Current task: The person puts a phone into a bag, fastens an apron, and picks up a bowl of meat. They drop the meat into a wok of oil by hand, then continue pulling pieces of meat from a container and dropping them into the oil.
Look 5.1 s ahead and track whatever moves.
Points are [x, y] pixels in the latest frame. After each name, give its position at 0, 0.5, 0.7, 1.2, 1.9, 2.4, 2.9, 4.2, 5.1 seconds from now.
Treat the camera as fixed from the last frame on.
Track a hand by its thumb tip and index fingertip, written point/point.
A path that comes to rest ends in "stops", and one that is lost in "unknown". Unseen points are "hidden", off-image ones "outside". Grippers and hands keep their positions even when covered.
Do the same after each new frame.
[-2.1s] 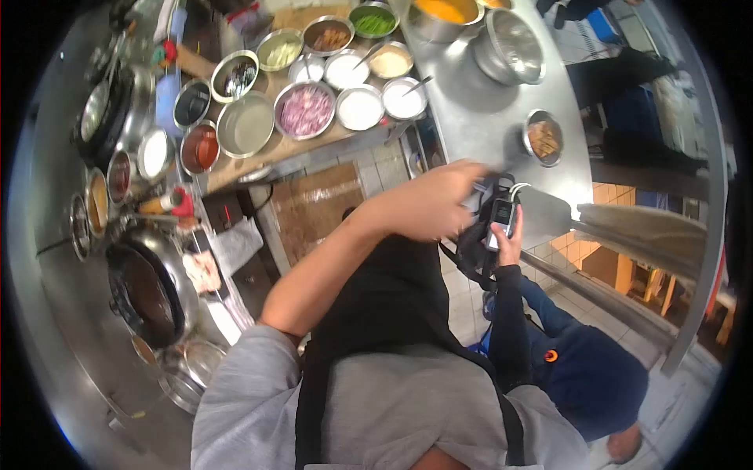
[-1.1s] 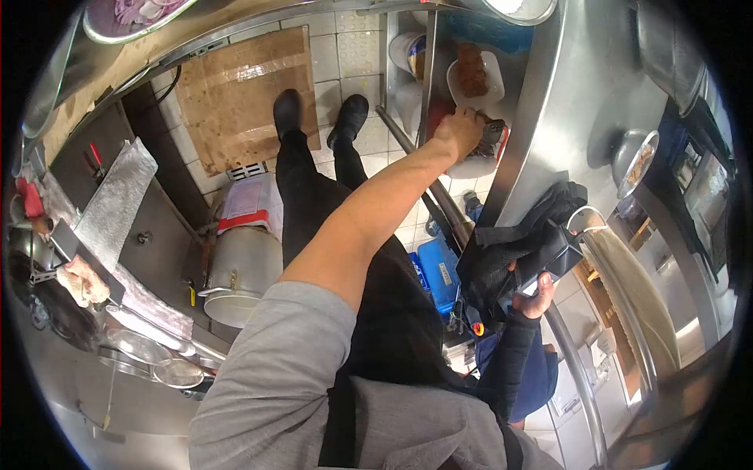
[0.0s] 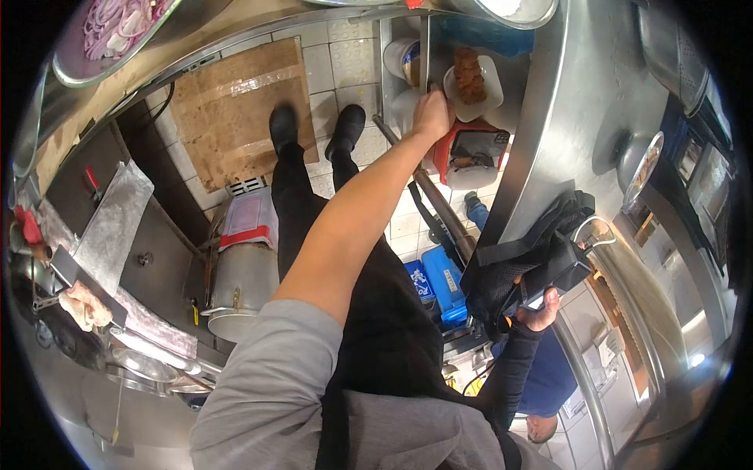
black handheld device with screen and cable: [555, 271] [556, 274] [558, 275] [558, 274] [559, 267] [595, 344] [566, 340] [567, 313] [561, 288]
black waist bag: [508, 264] [511, 267] [512, 268] [513, 267] [530, 256] [582, 304] [574, 281] [605, 248] [596, 256]
white plastic tub of brown food: [473, 87] [480, 76] [485, 73] [483, 70] hidden hidden hidden hidden hidden
left hand: [448, 99]/[439, 95] [466, 86]/[463, 90] [469, 98]/[463, 83] [448, 37]/[441, 33] [430, 192]/[432, 176] [544, 318]/[552, 293] [534, 282]/[533, 273] [559, 266]/[585, 251] [535, 316]/[554, 314]
right hand: [548, 293]/[549, 263] [551, 293]/[544, 269] [550, 294]/[546, 267] [552, 297]/[539, 273] [551, 287]/[577, 246] [597, 362]/[617, 311] [568, 356]/[585, 310] [568, 330]/[582, 281] [563, 306]/[578, 251]

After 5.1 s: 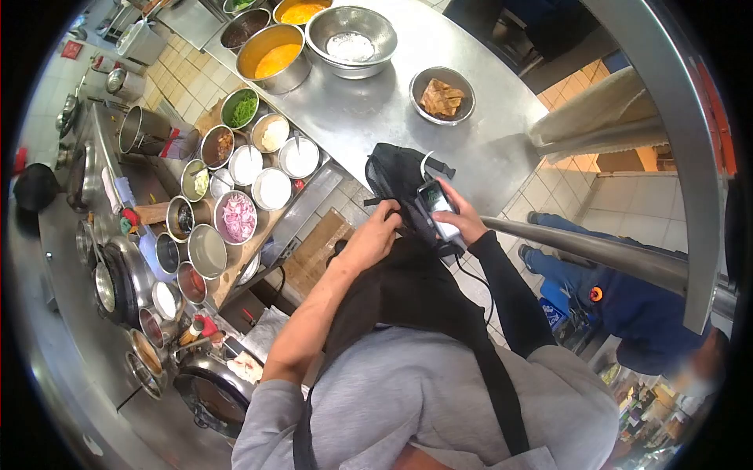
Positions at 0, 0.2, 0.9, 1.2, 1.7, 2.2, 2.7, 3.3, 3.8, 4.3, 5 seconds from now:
black waist bag: [402, 182] [405, 186] [404, 203] [411, 203] [431, 189] [431, 174] [428, 189] [432, 206] [434, 205] [435, 196] [434, 208]
left hand: [393, 233]/[398, 224] [384, 232]/[390, 224] [406, 245]/[407, 237] [391, 195]/[397, 187] [422, 172]/[415, 165] [415, 221]/[407, 239] [429, 239]/[420, 253] [391, 150]/[395, 161] [388, 150]/[386, 158] [404, 163]/[396, 148] [426, 207]/[435, 196]
right hand: [436, 215]/[438, 184] [443, 204]/[455, 172] [434, 233]/[431, 192] [432, 245]/[435, 197] [428, 238]/[435, 191] [430, 223]/[448, 177] [431, 220]/[449, 178] [402, 160]/[405, 152] [406, 150]/[412, 148] [460, 210]/[466, 213] [462, 250]/[460, 256]

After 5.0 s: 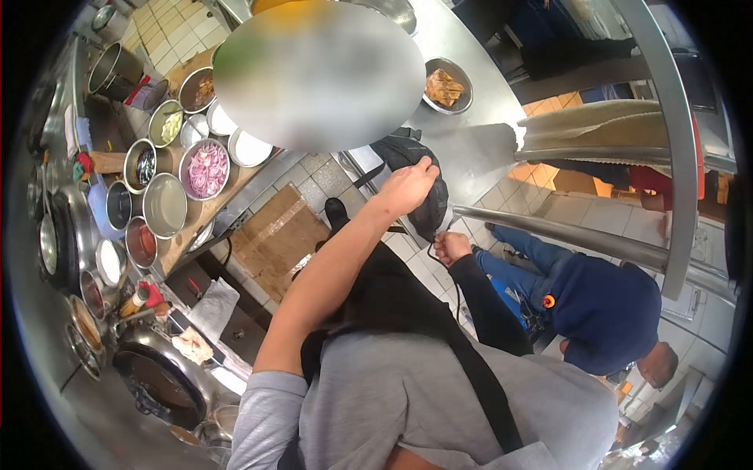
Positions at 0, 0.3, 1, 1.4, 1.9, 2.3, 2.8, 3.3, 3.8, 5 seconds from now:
black waist bag: [421, 188] [405, 178] [383, 142] [378, 138] [299, 179] [321, 173] [323, 165] [300, 179] [309, 196] [313, 291]
left hand: [420, 184]/[430, 174] [310, 207]/[310, 197] [376, 347]/[380, 346] [405, 334]/[408, 332] [399, 322]/[397, 322] [406, 311]/[402, 310] [416, 307]/[413, 310] [407, 318]/[406, 320] [428, 334]/[426, 329] [321, 307]/[312, 308]
right hand: [438, 234]/[436, 239] [420, 169]/[424, 155] [374, 134]/[373, 122] [354, 124]/[356, 117] [281, 181]/[290, 181] [346, 159]/[324, 149] [343, 151]/[338, 145] [308, 174]/[295, 180] [331, 173]/[330, 164] [316, 279]/[308, 275]

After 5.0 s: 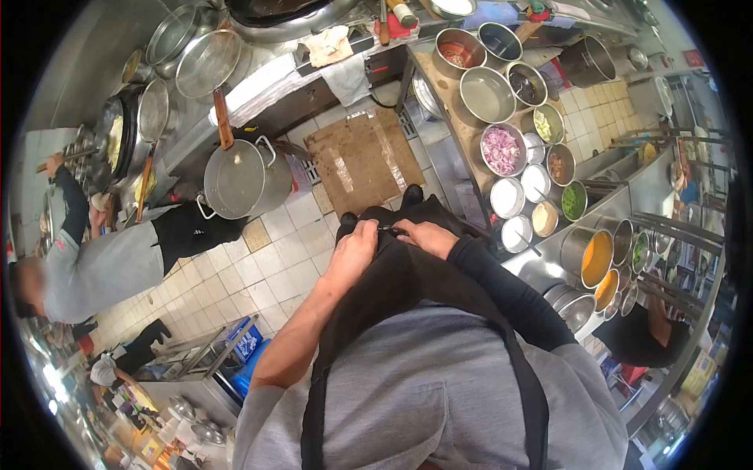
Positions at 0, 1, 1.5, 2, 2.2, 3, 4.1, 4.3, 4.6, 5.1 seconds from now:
left hand: [372, 237]/[371, 226] [372, 241]/[374, 233] [311, 274]/[316, 261] [277, 315]/[286, 309] [283, 214]/[277, 207] [286, 168]/[301, 161] [320, 156]/[328, 155] [327, 160]/[336, 159] [346, 172]/[353, 170] [475, 274]/[473, 266]
right hand: [398, 239]/[398, 227] [393, 241]/[392, 229] [396, 260]/[389, 245] [420, 286]/[410, 252] [409, 161]/[406, 147] [368, 108]/[369, 102] [387, 246]/[392, 248] [387, 258]/[390, 257] [407, 281]/[424, 269] [402, 313]/[409, 295]

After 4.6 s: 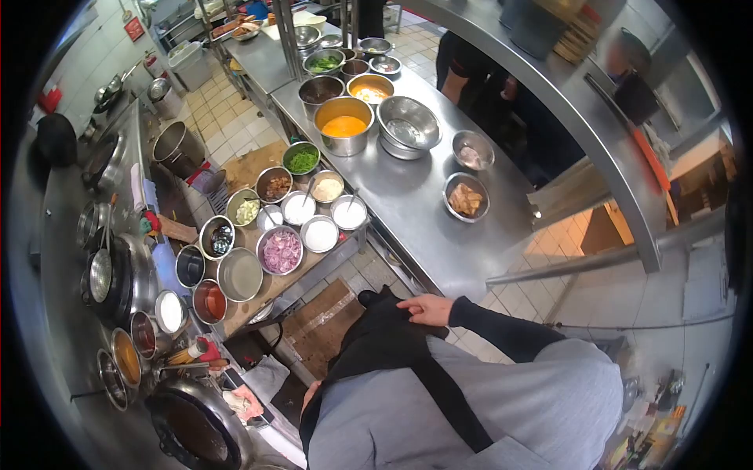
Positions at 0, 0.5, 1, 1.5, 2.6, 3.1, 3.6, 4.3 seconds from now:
small steel bowl: [466, 197] [466, 197] [465, 193] [380, 261] outside outside outside outside
browned slab of meat: [466, 200] [466, 200] [465, 196] [382, 262] outside outside outside [201, 455]
small steel bowl: [473, 150] [473, 150] [471, 152] [441, 183] hidden hidden hidden hidden
pale raw meat pieces: [469, 155] [469, 155] [470, 156] [439, 185] hidden hidden hidden hidden
wire strainer with wooden handle: hidden hidden hidden hidden outside outside outside [186, 469]
left hand: [335, 389]/[333, 382] [389, 257]/[384, 258] [457, 206]/[452, 209] [368, 280]/[367, 282] outside outside outside outside
right hand: [410, 319]/[398, 305] [442, 308]/[427, 303] [485, 167]/[487, 172] [461, 197]/[460, 208] outside [243, 469]/[237, 469] [210, 451]/[210, 454] [225, 436]/[222, 436]

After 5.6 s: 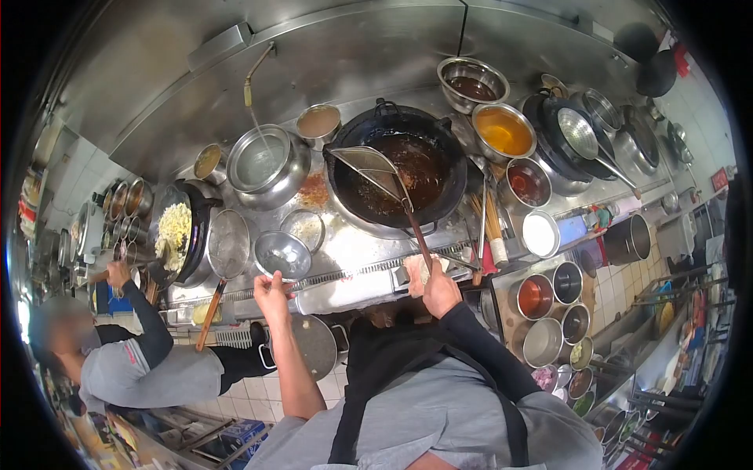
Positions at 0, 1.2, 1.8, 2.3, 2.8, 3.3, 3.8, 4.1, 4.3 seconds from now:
small steel bowl: [282, 256] [419, 298] [509, 456] outside outside hidden hidden hidden hidden
pale raw meat pieces: hidden outside outside outside outside [454, 383] [399, 332] [381, 324] [372, 320]
wire strainer with wooden handle: [368, 172] [298, 238] stops
left hand: [277, 272]/[274, 278] [398, 307]/[391, 310] [512, 444]/[510, 439] outside [535, 466]/outside [464, 366]/[468, 364] [399, 322]/[404, 319] [378, 318]/[380, 313] [367, 318]/[366, 309]
right hand: [421, 282]/[434, 267] [384, 335]/[384, 339] outside outside outside [466, 382]/[470, 372] [411, 326]/[408, 321] [398, 308]/[392, 304] [387, 298]/[377, 294]

